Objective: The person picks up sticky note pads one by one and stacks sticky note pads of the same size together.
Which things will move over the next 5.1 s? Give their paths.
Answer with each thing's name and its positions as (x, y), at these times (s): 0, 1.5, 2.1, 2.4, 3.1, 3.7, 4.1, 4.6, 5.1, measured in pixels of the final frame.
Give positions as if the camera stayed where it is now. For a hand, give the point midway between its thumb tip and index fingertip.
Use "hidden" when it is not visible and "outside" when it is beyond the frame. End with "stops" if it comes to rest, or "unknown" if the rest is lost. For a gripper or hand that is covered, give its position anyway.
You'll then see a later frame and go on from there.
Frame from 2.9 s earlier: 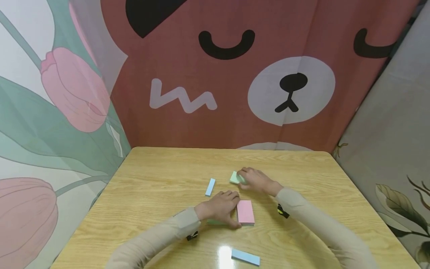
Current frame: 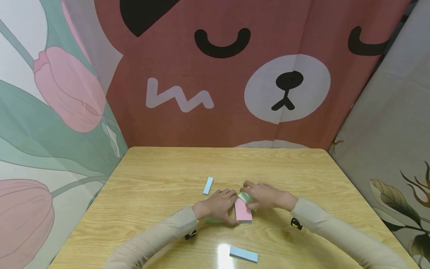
green rectangular sticky note pad: (247, 198) (249, 203) (249, 203) (248, 203) (248, 203) (244, 207) stops

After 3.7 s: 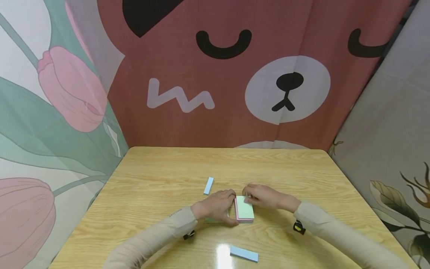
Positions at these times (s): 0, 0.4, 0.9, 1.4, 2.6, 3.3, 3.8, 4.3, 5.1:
left hand: (239, 211) (240, 212) (239, 211) (239, 211) (239, 211) (235, 206) (233, 198) (228, 190) (215, 185)
right hand: (246, 200) (244, 201) (244, 201) (246, 202) (246, 199) (244, 211) (243, 225) (246, 238) (242, 250)

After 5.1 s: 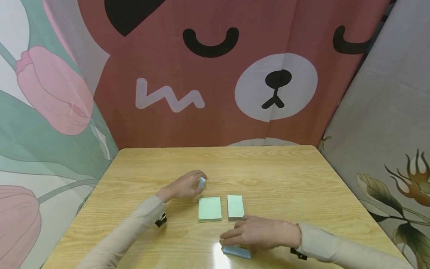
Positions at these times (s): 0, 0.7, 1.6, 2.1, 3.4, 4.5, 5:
right hand: (235, 248) (241, 255) (239, 259) (239, 260) (239, 259) stops

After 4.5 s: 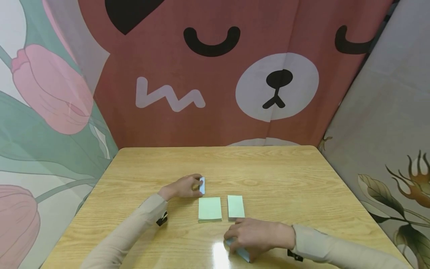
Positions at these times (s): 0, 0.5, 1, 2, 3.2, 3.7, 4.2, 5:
narrow blue sticky note pad: (238, 250) (239, 248) (240, 248) (240, 247) (242, 232) (246, 224) (250, 215) (256, 209)
right hand: (241, 261) (242, 257) (242, 257) (242, 258) (243, 240) (244, 230) (252, 225) (258, 218)

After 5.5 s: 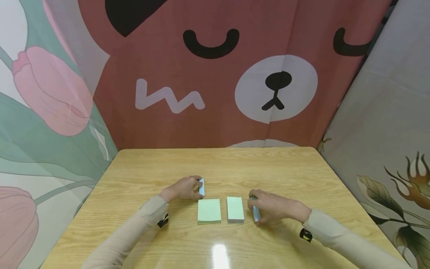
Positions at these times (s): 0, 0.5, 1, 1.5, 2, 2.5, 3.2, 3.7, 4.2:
right hand: (257, 218) (255, 218) (253, 211) (254, 210) stops

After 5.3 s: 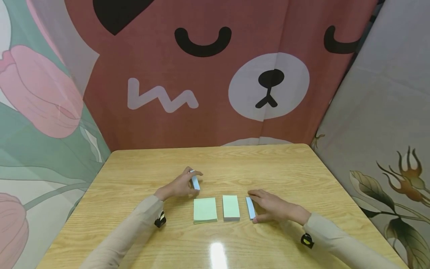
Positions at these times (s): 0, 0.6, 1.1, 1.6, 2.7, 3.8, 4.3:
narrow blue sticky note pad: (195, 181) (195, 186) (195, 185) (194, 185) (202, 181) (217, 178) (224, 179)
left hand: (203, 184) (200, 182) (198, 176) (197, 177) (204, 171) (220, 168) (227, 169)

